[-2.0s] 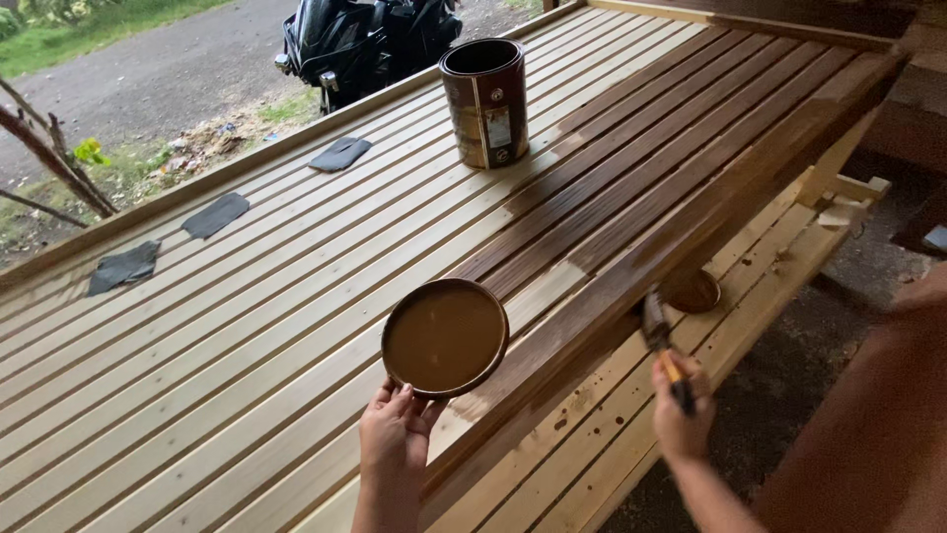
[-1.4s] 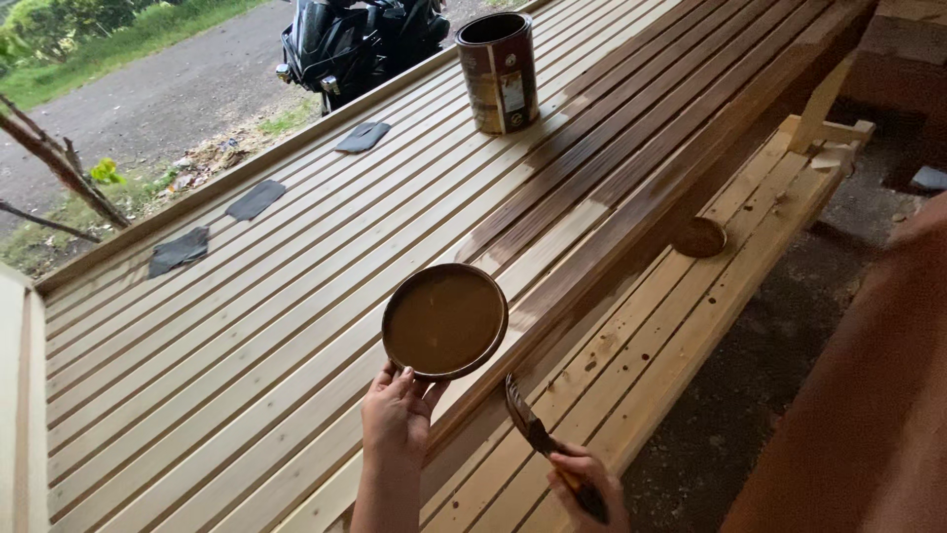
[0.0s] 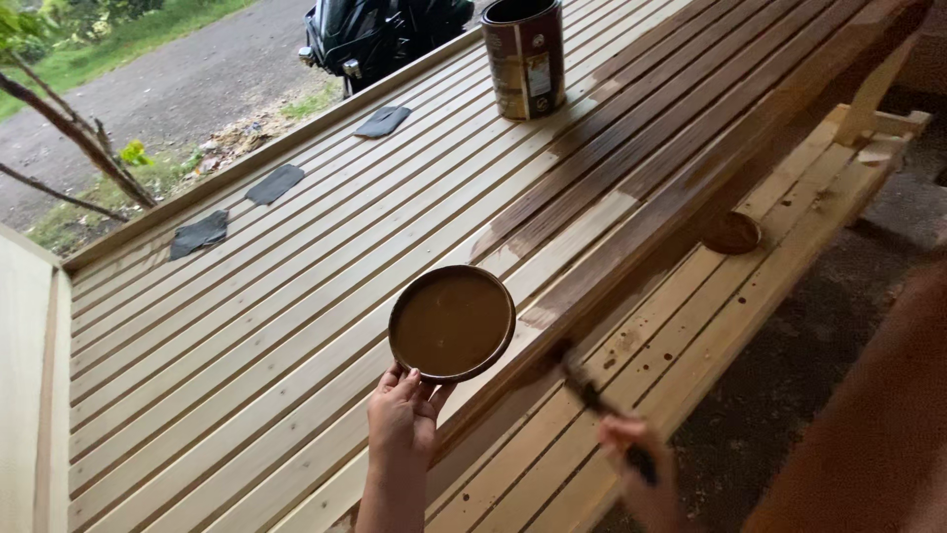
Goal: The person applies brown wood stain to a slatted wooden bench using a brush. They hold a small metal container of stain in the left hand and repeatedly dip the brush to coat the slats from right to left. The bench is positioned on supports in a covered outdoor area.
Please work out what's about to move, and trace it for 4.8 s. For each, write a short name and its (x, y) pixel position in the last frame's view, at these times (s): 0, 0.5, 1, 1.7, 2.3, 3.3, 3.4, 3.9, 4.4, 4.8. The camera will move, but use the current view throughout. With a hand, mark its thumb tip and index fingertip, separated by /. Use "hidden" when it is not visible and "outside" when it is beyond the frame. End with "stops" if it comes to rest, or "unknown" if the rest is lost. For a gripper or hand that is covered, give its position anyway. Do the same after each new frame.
shallow round stain container: (451, 323) (462, 311) (473, 314) (480, 313) (482, 312) (478, 308) (482, 308) (527, 309) (553, 315) (566, 320)
paintbrush with yellow and black handle: (598, 404) (644, 355) (666, 336) (668, 332) (701, 316) (668, 348) (649, 375) (736, 297) (602, 335) (622, 339)
left hand: (410, 372)/(409, 350) (425, 357)/(424, 336) (434, 359)/(433, 337) (441, 358)/(441, 339) (443, 356)/(446, 337) (440, 353)/(438, 334) (444, 353)/(444, 334) (486, 349)/(485, 331) (511, 348)/(515, 330) (522, 356)/(526, 333)
right hand: (601, 432)/(600, 425) (659, 364)/(656, 354) (672, 351)/(668, 343) (664, 337)/(663, 337) (705, 317)/(703, 314) (666, 352)/(664, 357) (657, 382)/(653, 380) (805, 324)/(766, 304) (644, 379)/(600, 340) (665, 363)/(655, 354)

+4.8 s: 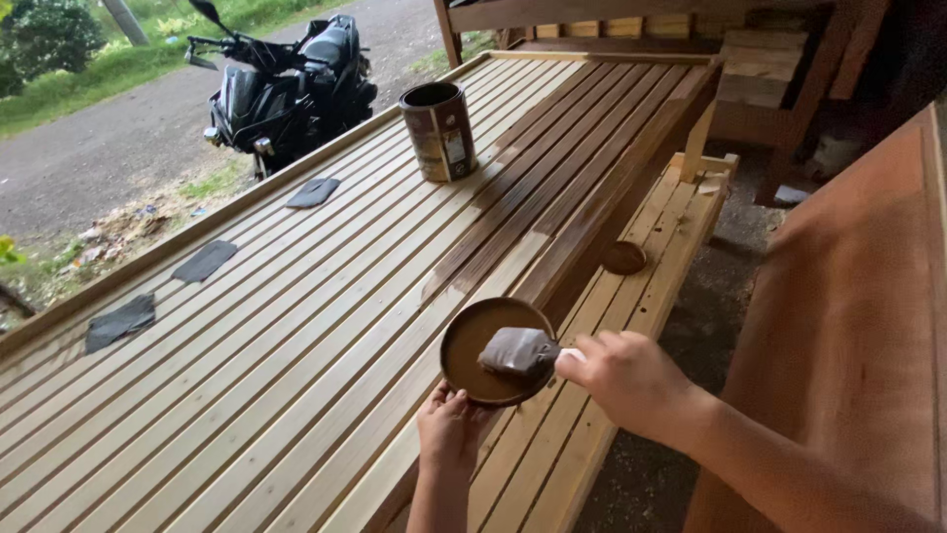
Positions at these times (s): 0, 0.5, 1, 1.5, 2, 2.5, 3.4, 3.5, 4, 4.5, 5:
shallow round stain container: (499, 351) (463, 368) (418, 376) (405, 389) (411, 382) (400, 389) (425, 373) (426, 372) (416, 354) (439, 353) (436, 361)
paintbrush with yellow and black handle: (545, 354) (604, 347) (550, 387) (539, 434) (562, 395) (550, 421) (526, 484) (523, 483) (623, 321) (570, 382) (573, 370)
left hand: (465, 390)/(466, 370) (431, 408)/(430, 390) (383, 427)/(384, 406) (370, 441)/(374, 421) (373, 435)/(374, 413) (362, 444)/(362, 422) (387, 425)/(386, 406) (389, 424)/(388, 406) (384, 407)/(381, 390) (406, 404)/(405, 384) (402, 410)/(402, 391)
right hand: (581, 367)/(571, 361) (625, 355)/(619, 364) (553, 411)/(561, 410) (554, 450)/(554, 456) (563, 408)/(563, 412) (558, 429)/(555, 437) (540, 498)/(539, 502) (542, 499)/(541, 499) (617, 323)/(624, 329) (572, 400)/(572, 408) (575, 385)/(575, 394)

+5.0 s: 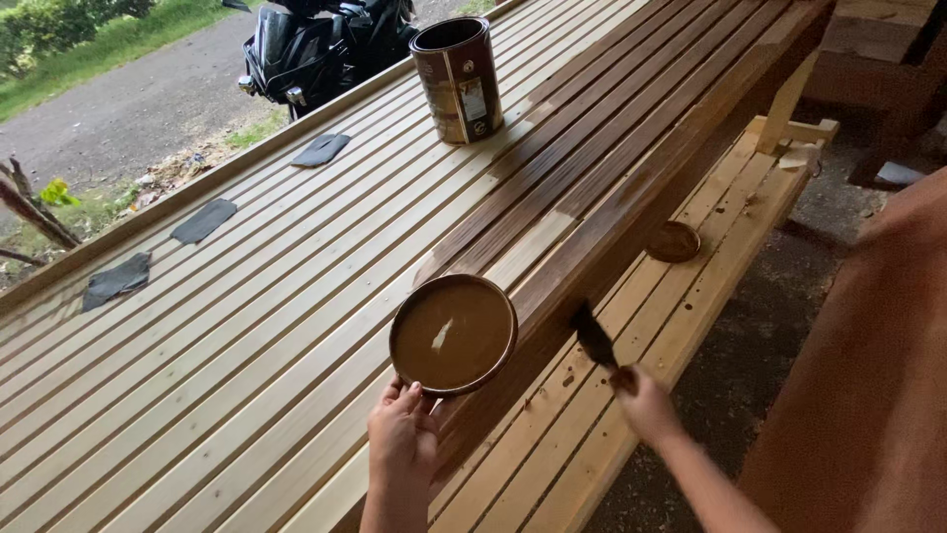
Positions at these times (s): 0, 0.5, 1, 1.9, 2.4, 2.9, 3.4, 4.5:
shallow round stain container: (453, 335) (461, 316) (461, 309) (426, 333) (432, 336) (420, 337) (404, 330) (433, 305)
paintbrush with yellow and black handle: (605, 357) (677, 292) (638, 296) (635, 338) (525, 474) (616, 352) (508, 437) (611, 332)
left hand: (413, 383)/(415, 362) (422, 366)/(421, 348) (423, 357)/(419, 336) (386, 386)/(387, 364) (390, 388)/(392, 363) (379, 393)/(381, 371) (363, 383)/(366, 361) (396, 354)/(397, 335)
right hand: (605, 374)/(604, 382) (674, 306)/(678, 313) (629, 310)/(646, 323) (635, 354)/(635, 355) (529, 492)/(528, 487) (612, 359)/(620, 360) (519, 455)/(515, 450) (621, 345)/(618, 344)

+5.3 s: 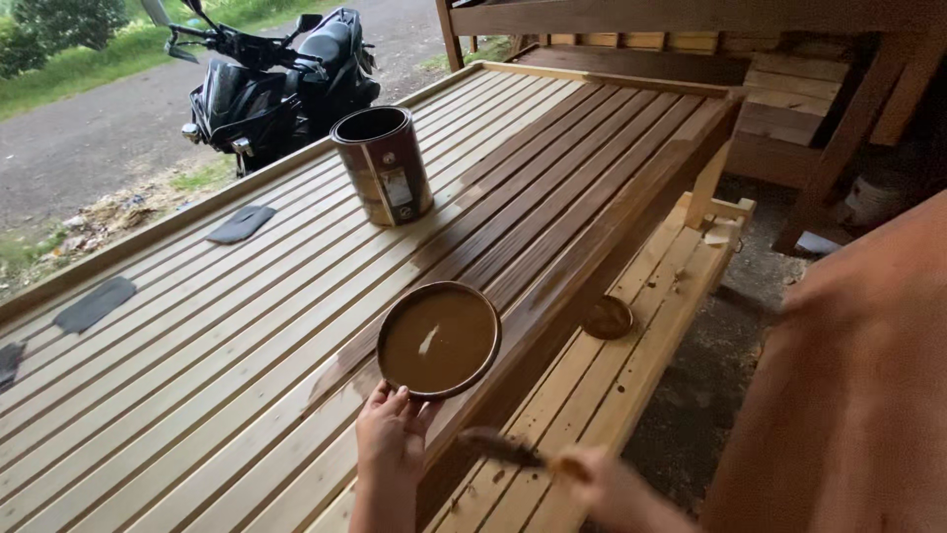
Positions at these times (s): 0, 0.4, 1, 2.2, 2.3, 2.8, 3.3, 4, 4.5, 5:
shallow round stain container: (440, 341) (423, 344) (439, 347) (415, 355) (407, 359) (374, 388) (325, 436) (308, 441) (302, 487) (286, 487)
paintbrush with yellow and black handle: (528, 457) (639, 319) (546, 447) (617, 293) (596, 300) (502, 436) (527, 385) outside (491, 438) (440, 501)
left hand: (401, 387)/(403, 367) (386, 390)/(385, 370) (400, 393)/(398, 374) (378, 405)/(379, 385) (372, 408)/(371, 388) (334, 440)/(338, 415) (283, 484)/(290, 456) (264, 488)/(271, 460) (257, 526)/(266, 495) (246, 529)/(249, 498)
right hand: (548, 485)/(547, 489) (629, 329)/(636, 329) (564, 468)/(557, 459) (634, 307)/(639, 306) (603, 314)/(615, 323) (518, 475)/(511, 450) (538, 411)/(538, 393) outside (506, 456)/(506, 446) (465, 519)/(459, 494)

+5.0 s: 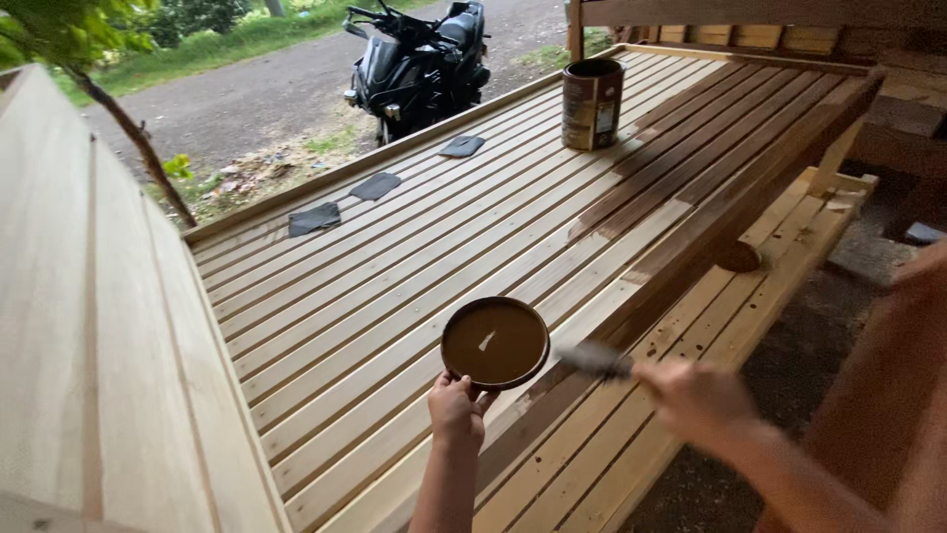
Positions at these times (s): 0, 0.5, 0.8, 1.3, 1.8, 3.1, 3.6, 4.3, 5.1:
shallow round stain container: (496, 343) (522, 357) (523, 377) (500, 386) (479, 377) (472, 368) (475, 364) (475, 368) (454, 379)
paintbrush with yellow and black handle: (618, 367) (537, 368) (604, 380) (662, 387) (587, 476) (626, 389) (677, 350) (540, 506) (571, 453)
left hand: (469, 367)/(466, 349) (489, 379)/(490, 358) (487, 399)/(492, 377) (461, 415)/(463, 394) (439, 414)/(442, 397) (433, 408)/(435, 390) (434, 404)/(437, 384) (433, 408)/(437, 388) (413, 421)/(418, 399)
right hand: (644, 378)/(632, 365) (568, 367)/(557, 363) (638, 407)/(626, 389) (656, 402)/(664, 395) (594, 497)/(590, 485) (626, 409)/(634, 407) (674, 362)/(685, 360) (561, 531)/(559, 529) (577, 482)/(579, 482)

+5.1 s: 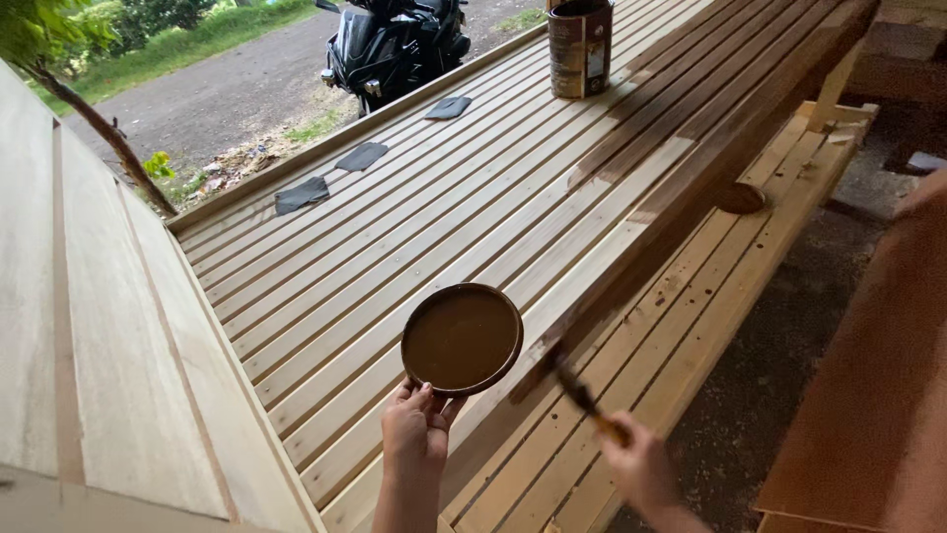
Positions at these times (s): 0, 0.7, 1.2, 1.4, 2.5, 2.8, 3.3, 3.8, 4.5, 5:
shallow round stain container: (462, 339) (459, 335) (469, 331) (468, 331) (458, 340) (461, 338) (469, 343) (474, 330) (499, 319) (485, 321)
paintbrush with yellow and black handle: (586, 401) (652, 324) (571, 430) (629, 365) (616, 375) (665, 339) (584, 432) (669, 340) (680, 344) (646, 363)
left hand: (425, 384)/(427, 363) (421, 383)/(423, 361) (430, 375)/(433, 355) (431, 377)/(432, 355) (421, 385)/(421, 366) (425, 384)/(425, 363) (432, 390)/(431, 370) (439, 372)/(439, 355) (462, 360)/(463, 343) (449, 366)/(447, 348)
right hand: (595, 429)/(596, 429) (659, 340)/(663, 339) (594, 454)/(589, 449) (639, 379)/(638, 384) (619, 384)/(614, 378) (662, 345)/(666, 346) (593, 448)/(592, 447) (670, 348)/(672, 349) (680, 358)/(687, 360) (648, 377)/(648, 374)

